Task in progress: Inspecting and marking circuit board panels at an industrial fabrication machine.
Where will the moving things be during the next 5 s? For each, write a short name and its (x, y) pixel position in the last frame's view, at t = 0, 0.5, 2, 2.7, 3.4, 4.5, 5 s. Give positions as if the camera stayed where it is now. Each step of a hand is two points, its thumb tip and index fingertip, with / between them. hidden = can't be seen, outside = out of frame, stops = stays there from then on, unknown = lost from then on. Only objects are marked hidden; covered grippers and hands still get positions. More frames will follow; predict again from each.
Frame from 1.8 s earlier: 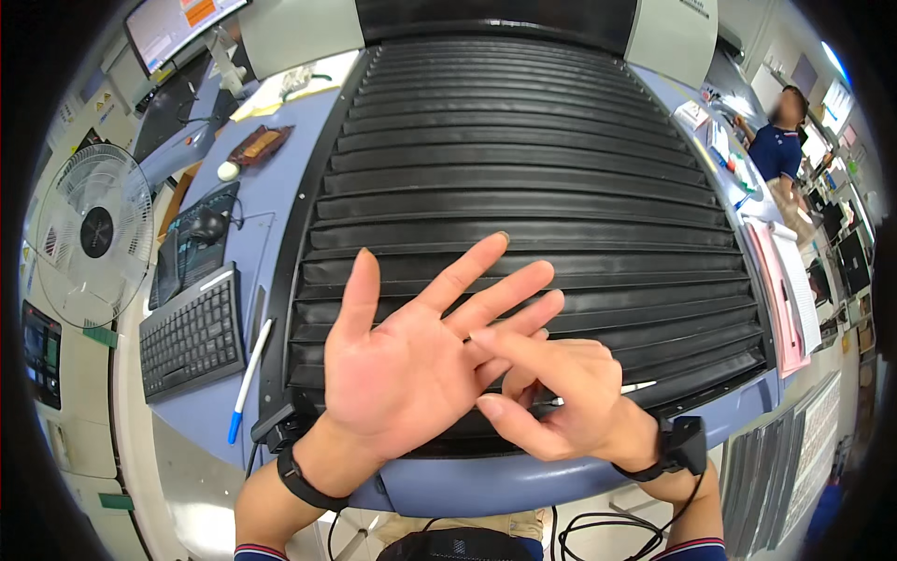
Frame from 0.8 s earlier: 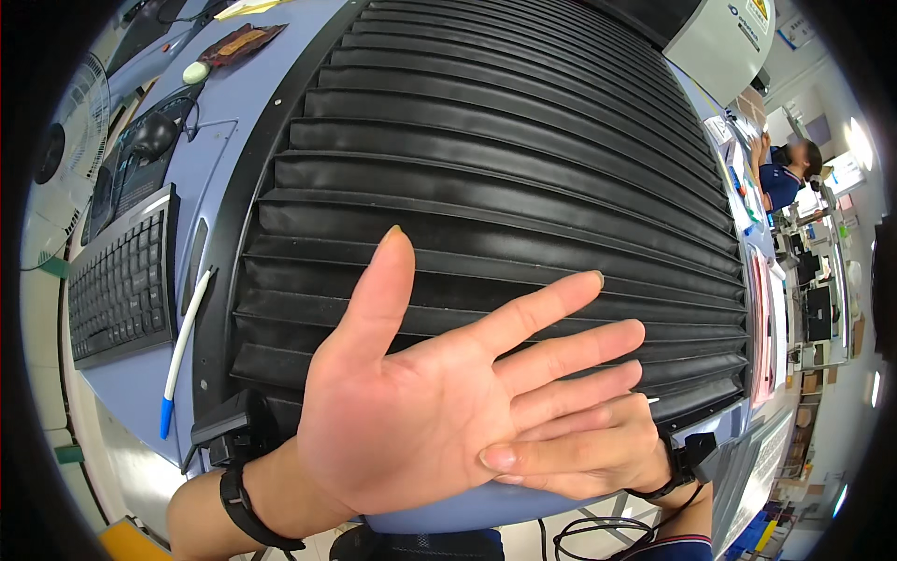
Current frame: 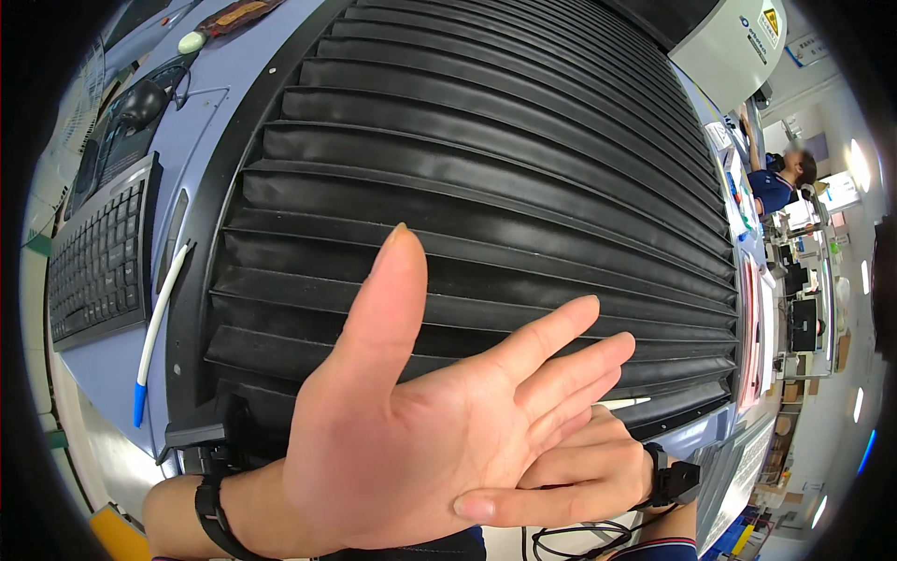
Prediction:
left hand: (360, 255)/(582, 317) (378, 244)/(597, 304) unknown
right hand: (516, 489)/(466, 507) (498, 477)/(455, 479) outside/(742, 464) unknown

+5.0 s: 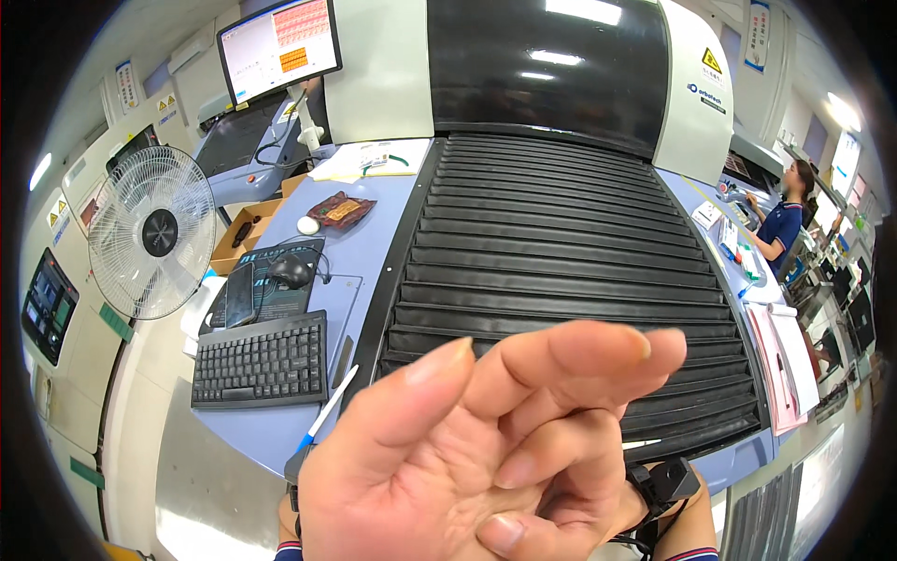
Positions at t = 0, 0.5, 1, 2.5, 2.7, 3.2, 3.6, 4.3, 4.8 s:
left hand: (409, 314)/(624, 272) (394, 329)/(576, 300) (397, 356)/(527, 427) (327, 496)/(222, 296) (318, 544)/(234, 286) unknown
right hand: (478, 529)/(500, 422) (483, 522)/(521, 391) (500, 517)/(555, 369) (470, 545)/(457, 376) (475, 532)/(470, 356) (477, 540)/(488, 362) (503, 549)/(472, 362) (531, 525)/(546, 334) (536, 524)/(559, 356)

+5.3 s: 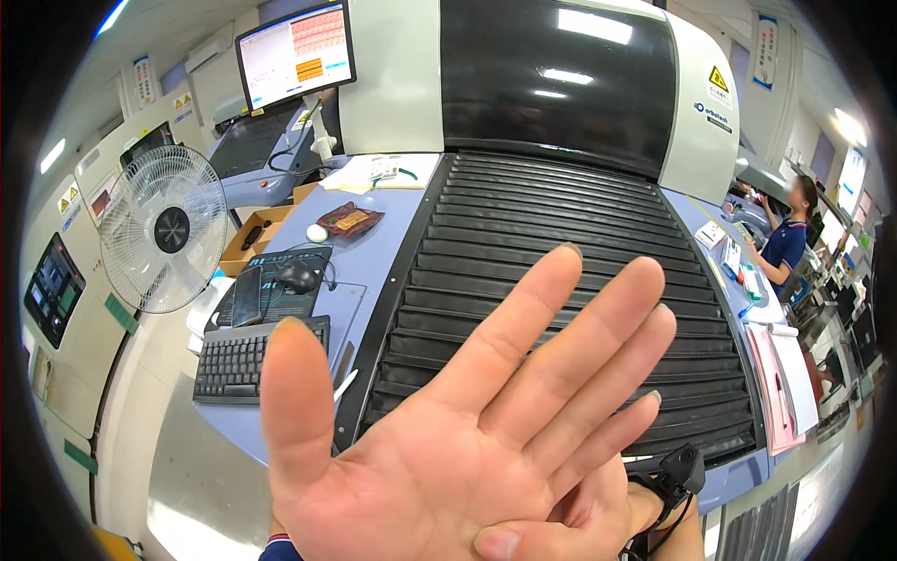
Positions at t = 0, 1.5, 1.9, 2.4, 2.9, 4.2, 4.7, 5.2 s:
black computer mouse: (299, 276) (299, 276) (299, 276) (299, 276) (299, 276) (299, 276) (299, 276) (284, 265)
left hand: (355, 284)/(646, 393) (368, 306)/(619, 329) (364, 303)/(620, 307) (375, 298)/(609, 286) (382, 301)/(605, 271) (516, 411)/(522, 414) (395, 420)/(404, 403) (208, 373)/(200, 361)
right hand: (511, 508)/(526, 369) (546, 459)/(520, 383) (553, 459)/(513, 398) (573, 449)/(521, 411) (541, 412)/(497, 365) (506, 439)/(520, 424) (504, 385)/(500, 373) (298, 288)/(307, 262)

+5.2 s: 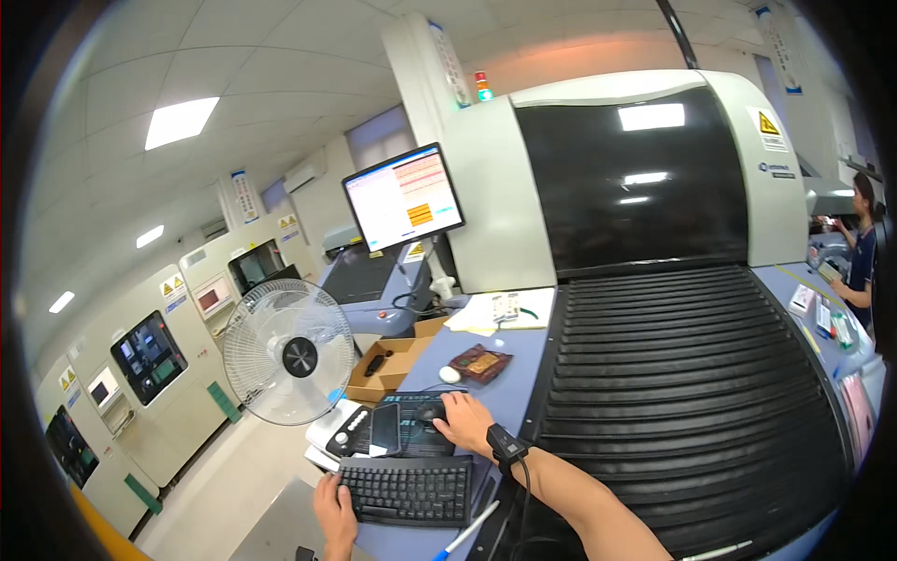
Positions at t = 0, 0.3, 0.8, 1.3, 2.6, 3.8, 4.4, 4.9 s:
left hand: (341, 485)/(332, 473) (358, 487)/(348, 473) (353, 485)/(353, 477) stops
right hand: (437, 421)/(445, 398) (424, 427)/(430, 401) (430, 422)/(431, 405) stops

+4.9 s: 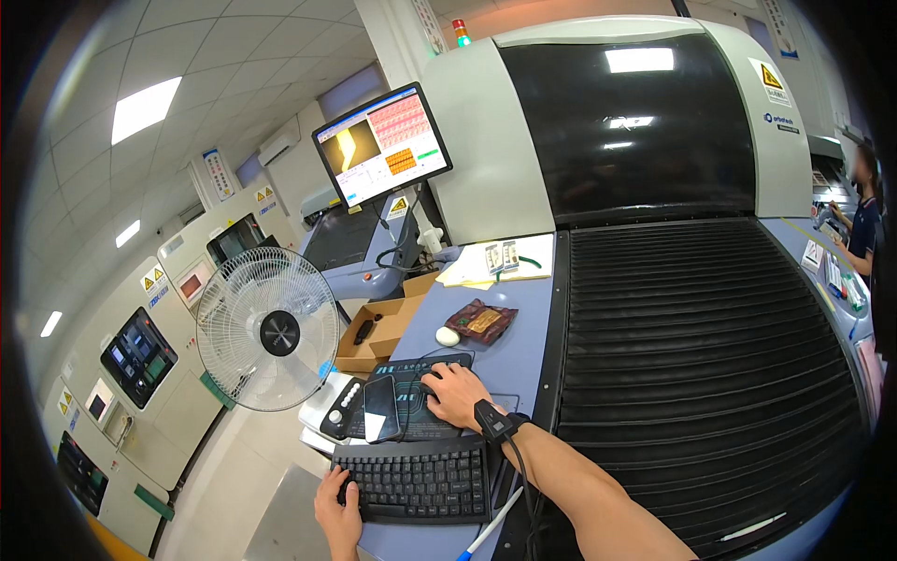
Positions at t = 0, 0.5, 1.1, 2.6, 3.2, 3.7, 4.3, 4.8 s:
right hand: (432, 397)/(428, 382) (432, 398)/(428, 381) (432, 398)/(427, 382) (426, 398)/(423, 381) (426, 399)/(421, 381) (430, 398)/(424, 380) (430, 400)/(425, 384) (455, 376)/(452, 357)

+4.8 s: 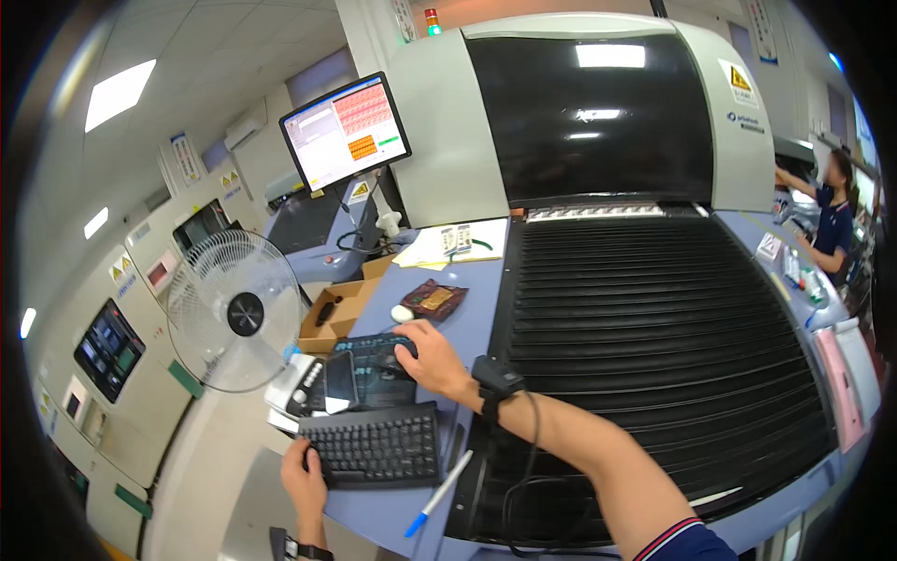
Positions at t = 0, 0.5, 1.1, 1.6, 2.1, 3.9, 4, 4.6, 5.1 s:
copper circuit board panel: (596, 212) (596, 212) (622, 342) (626, 338) (631, 417) (622, 342) (624, 343) stops
left hand: (311, 454)/(306, 443) (369, 445)/(360, 439) (550, 416)/(526, 397) (527, 380)/(521, 373) (486, 367)/(520, 367) (561, 437)/(528, 411) (562, 439)/(530, 412) (557, 449)/(522, 419) (545, 446)/(518, 418)
right hand: (402, 350)/(400, 332) (702, 376)/(701, 350) (689, 402)/(689, 389) (667, 412)/(663, 378) (728, 456)/(726, 438) (687, 422)/(689, 389) (689, 420)/(690, 387) (680, 435)/(689, 395) (673, 446)/(684, 399)

